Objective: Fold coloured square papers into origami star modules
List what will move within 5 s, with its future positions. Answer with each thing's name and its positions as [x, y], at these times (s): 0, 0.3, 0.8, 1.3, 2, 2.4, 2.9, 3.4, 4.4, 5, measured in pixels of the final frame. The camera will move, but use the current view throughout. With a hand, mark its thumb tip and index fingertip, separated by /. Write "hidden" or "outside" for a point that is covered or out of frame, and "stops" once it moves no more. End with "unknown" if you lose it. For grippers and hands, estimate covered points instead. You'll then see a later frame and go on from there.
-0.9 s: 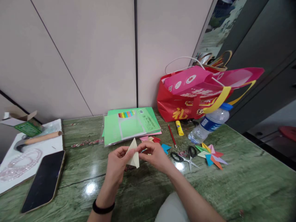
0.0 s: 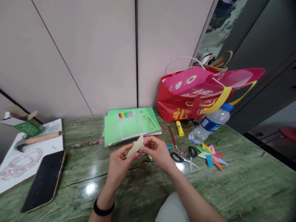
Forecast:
pale yellow folded paper: [136, 146] [136, 147] [135, 145] [140, 144] [141, 144] [144, 145] [145, 147] [146, 148] [143, 150] [135, 152]
left hand: [139, 152]/[137, 144] [139, 152]/[138, 148] [140, 151]/[138, 148] [141, 151]/[140, 146] [143, 152]/[143, 145] [146, 155]/[145, 148] [147, 158]/[146, 148] [150, 165]/[148, 146] [139, 152]/[138, 143] [136, 148]/[132, 139]
right hand: [139, 149]/[145, 145] [139, 150]/[145, 147] [138, 151]/[143, 146] [139, 150]/[139, 145] [141, 145]/[141, 145] [141, 145]/[142, 147] [144, 144]/[144, 147] [145, 142]/[145, 145] [140, 148]/[142, 142] [138, 156]/[136, 147]

